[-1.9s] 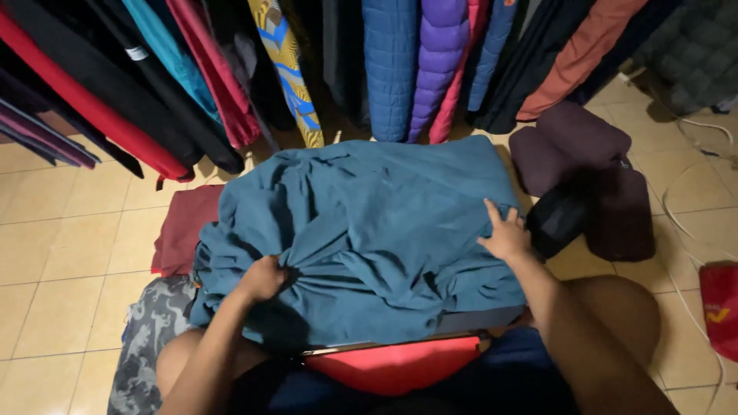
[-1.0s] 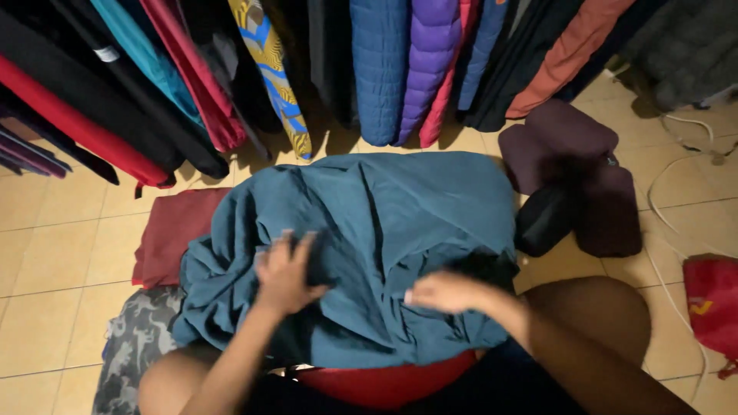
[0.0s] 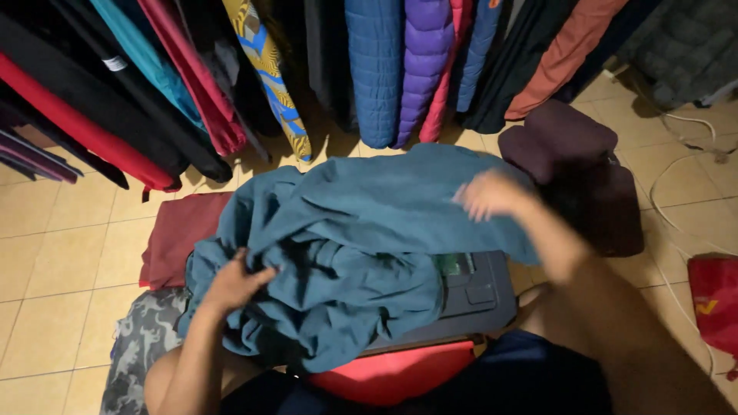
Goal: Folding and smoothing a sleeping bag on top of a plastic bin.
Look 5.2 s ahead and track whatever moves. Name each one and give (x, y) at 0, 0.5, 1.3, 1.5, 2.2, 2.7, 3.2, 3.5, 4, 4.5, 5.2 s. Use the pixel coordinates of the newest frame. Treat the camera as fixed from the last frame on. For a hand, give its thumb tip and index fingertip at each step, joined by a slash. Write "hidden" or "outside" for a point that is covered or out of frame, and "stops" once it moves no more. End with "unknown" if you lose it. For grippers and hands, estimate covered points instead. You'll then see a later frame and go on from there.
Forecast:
teal sleeping bag with shiny green side: (340, 242) (337, 243) (324, 240) (323, 256) (339, 258) (350, 253) (353, 230) (360, 232) (353, 239) (357, 262) (345, 272)
left hand: (276, 264)/(254, 251) (285, 277)/(296, 268) (316, 237)/(308, 226) (259, 218)/(267, 212) (252, 258)/(242, 235) (241, 309)/(221, 257) (172, 306)/(183, 291) (228, 306)/(210, 253) (271, 267)/(267, 244) (276, 336)/(290, 295) (297, 314)/(299, 311)
right hand: (473, 184)/(475, 194) (449, 186)/(450, 187) (378, 274)/(381, 251) (412, 314)/(413, 301) (413, 221)/(412, 201) (483, 240)/(492, 201) (568, 205)/(563, 195) (507, 228)/(494, 199) (440, 235)/(437, 190) (475, 365)/(471, 345) (442, 250)/(435, 212)

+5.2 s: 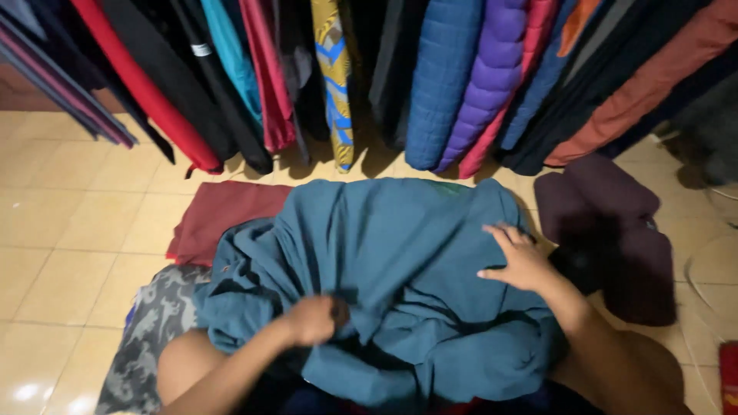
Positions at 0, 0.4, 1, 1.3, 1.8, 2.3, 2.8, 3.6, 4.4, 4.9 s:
teal sleeping bag with shiny green side: (386, 282) (387, 289) (388, 278) (389, 299) (397, 305) (397, 327) (382, 258) (411, 207) (395, 231) (380, 234)
left hand: (335, 312)/(335, 310) (299, 350)/(303, 344) (311, 239)/(316, 233) (287, 299)/(274, 305) (281, 313)/(296, 268) (260, 291)/(254, 288) (312, 290)/(311, 252) (265, 175)/(268, 151) (229, 204)/(229, 189) (300, 285)/(293, 247)
right hand: (484, 281)/(483, 242) (505, 274)/(492, 259) (536, 343)/(540, 322) (586, 327)/(598, 321) (526, 357)/(494, 289) (597, 325)/(586, 317) (483, 270)/(499, 241) (614, 196)/(609, 192) (601, 224)/(607, 226) (525, 291)/(523, 256)

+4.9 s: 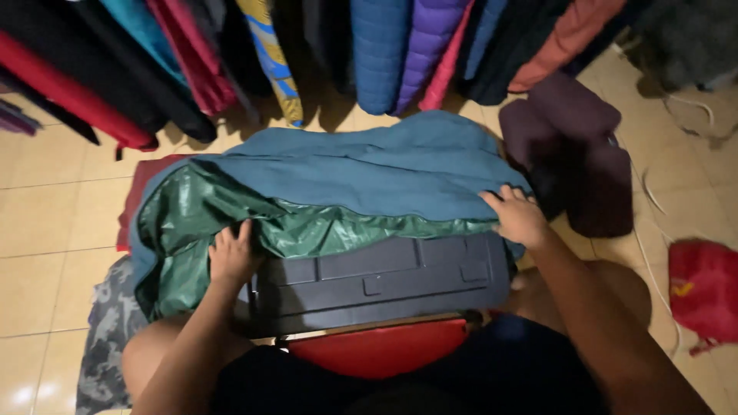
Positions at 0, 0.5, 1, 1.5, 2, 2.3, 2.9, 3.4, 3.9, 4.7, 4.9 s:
teal sleeping bag with shiny green side: (334, 196) (347, 186) (337, 191) (338, 178) (342, 177) (348, 173) (347, 191) (334, 203) (333, 189) (346, 180) (361, 200)
left hand: (259, 262)/(243, 223) (177, 222)/(174, 216) (202, 227)/(191, 234) (251, 218)/(224, 194) (310, 202)/(308, 204) (330, 185)/(328, 190) (266, 203)/(270, 207) (308, 260)/(289, 231) (285, 235)/(279, 217) (233, 213)/(243, 205) (260, 260)/(263, 232)
right hand: (488, 232)/(484, 196) (602, 147)/(605, 149) (443, 235)/(454, 213) (499, 181)/(498, 173) (499, 182)/(507, 168) (449, 218)/(459, 197) (500, 199)/(490, 188) (492, 199)/(498, 185) (521, 181)/(518, 166) (547, 181)/(547, 170) (588, 157)/(592, 148)

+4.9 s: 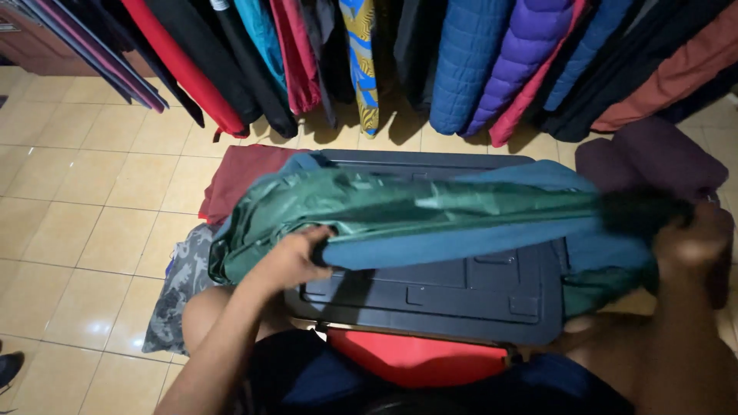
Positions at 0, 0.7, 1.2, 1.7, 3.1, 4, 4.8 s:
teal sleeping bag with shiny green side: (421, 217) (408, 213) (391, 203) (387, 189) (400, 246) (401, 180) (396, 218)
left hand: (322, 256)/(328, 231) (298, 239)/(289, 220) (298, 222)/(295, 203) (246, 228)/(240, 218) (300, 236)/(296, 208) (218, 156)/(207, 141) (280, 265)/(290, 245)
right hand: (676, 211)/(682, 202) (574, 263)/(580, 252) (464, 179)/(468, 160) (496, 115)/(487, 95) (610, 241)/(609, 223) (618, 226)/(610, 195) (563, 284)/(554, 271)

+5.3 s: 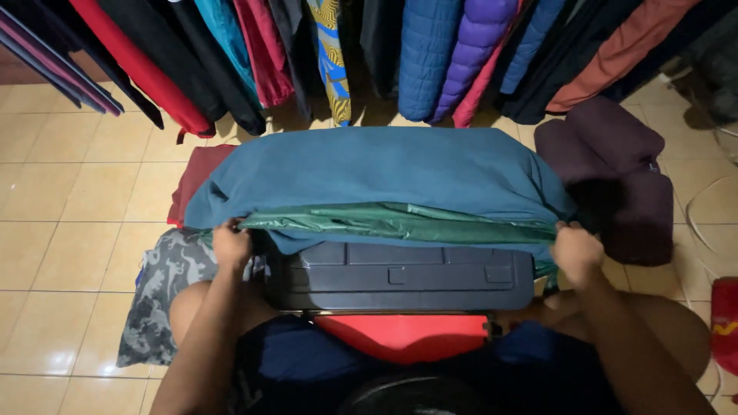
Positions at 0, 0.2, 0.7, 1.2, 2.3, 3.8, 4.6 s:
teal sleeping bag with shiny green side: (381, 190) (379, 184) (392, 192) (378, 214) (377, 184) (382, 189) (382, 195)
left hand: (247, 230)/(241, 223) (238, 221)/(242, 210) (198, 220)/(173, 204) (179, 263)/(173, 251) (202, 206)/(199, 193) (193, 217)/(195, 203) (220, 213)/(218, 208)
right hand: (555, 242)/(560, 231) (581, 220)/(582, 204) (600, 213)/(611, 199) (605, 227)/(613, 231) (573, 189)/(571, 192) (606, 237)/(602, 223) (557, 237)/(559, 227)

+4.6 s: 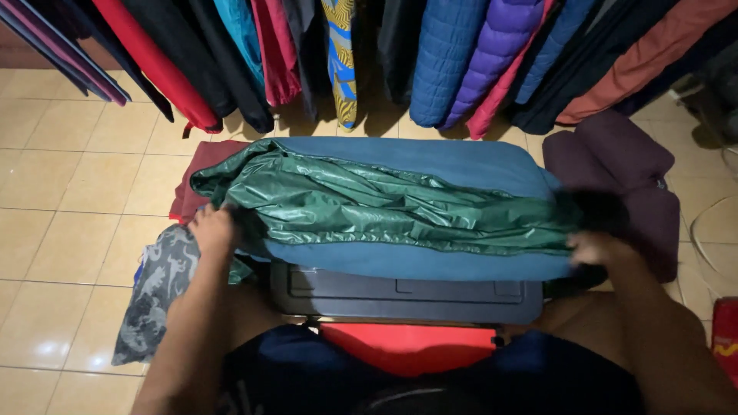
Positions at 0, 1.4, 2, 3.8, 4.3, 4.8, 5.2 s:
teal sleeping bag with shiny green side: (392, 207) (403, 204) (395, 212) (407, 130) (389, 205) (374, 204) (382, 177)
left hand: (226, 218)/(224, 212) (282, 224)/(285, 214) (297, 260)/(296, 232) (221, 174)/(221, 159) (263, 240)/(263, 221) (275, 230)/(265, 209) (269, 216)/(268, 201)
right hand: (570, 260)/(572, 250) (563, 233)/(565, 222) (560, 272)/(561, 251) (658, 226)/(656, 208) (477, 228)/(476, 216) (307, 212)/(297, 199) (432, 156)/(418, 143)

